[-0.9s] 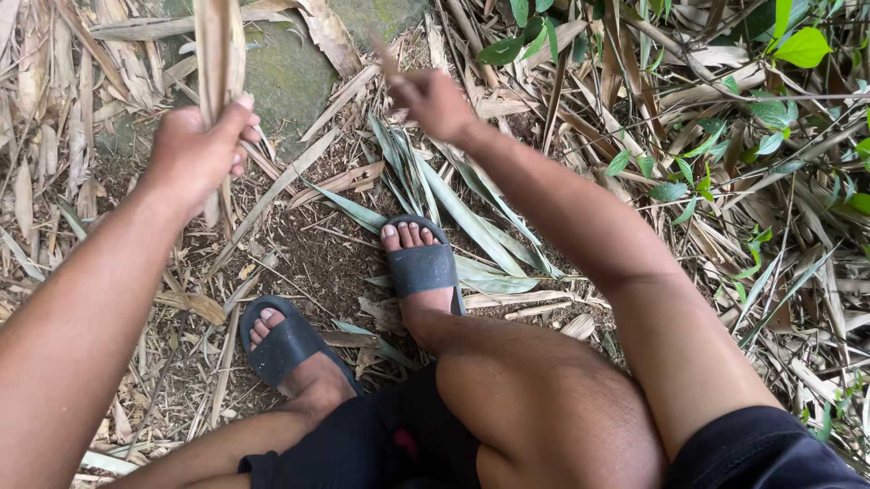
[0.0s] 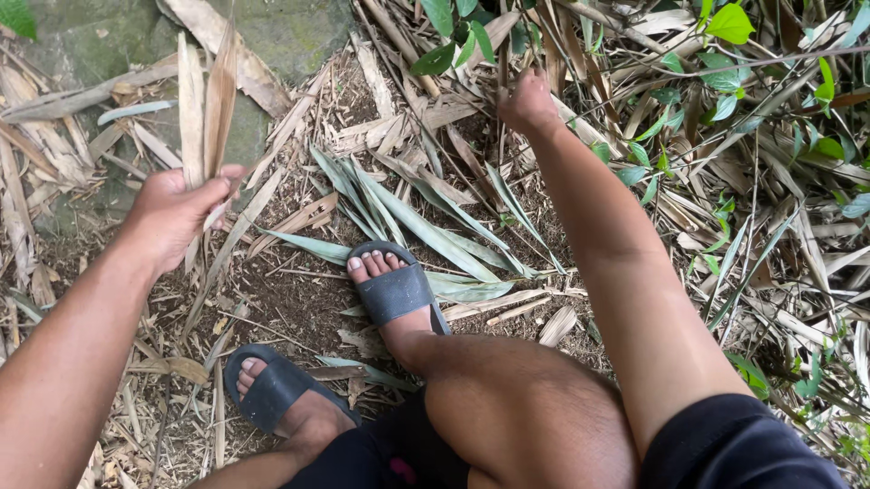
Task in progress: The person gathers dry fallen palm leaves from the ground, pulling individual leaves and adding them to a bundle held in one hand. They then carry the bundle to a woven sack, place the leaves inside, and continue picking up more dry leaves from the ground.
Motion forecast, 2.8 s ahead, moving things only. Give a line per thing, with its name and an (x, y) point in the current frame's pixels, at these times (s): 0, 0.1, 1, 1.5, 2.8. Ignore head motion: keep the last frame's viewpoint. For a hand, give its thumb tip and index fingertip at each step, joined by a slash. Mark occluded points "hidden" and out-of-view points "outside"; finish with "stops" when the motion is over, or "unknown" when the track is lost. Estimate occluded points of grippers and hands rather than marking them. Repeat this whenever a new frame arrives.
bundle of dry palm leaves: (205, 129) (216, 137) (217, 75) (338, 51) (125, 141)
dry brown palm leaf: hidden hidden (478, 108) (366, 33) (134, 109)
left hand: (229, 183)/(239, 179) (231, 186)/(240, 190) (250, 111)/(238, 149) (380, 114)/(364, 79) (188, 176)/(185, 176)
right hand: (498, 88)/(524, 72) (490, 94)/(521, 77) (460, 105)/(490, 76) (459, 35)/(386, 53) (474, 28)/(484, 19)

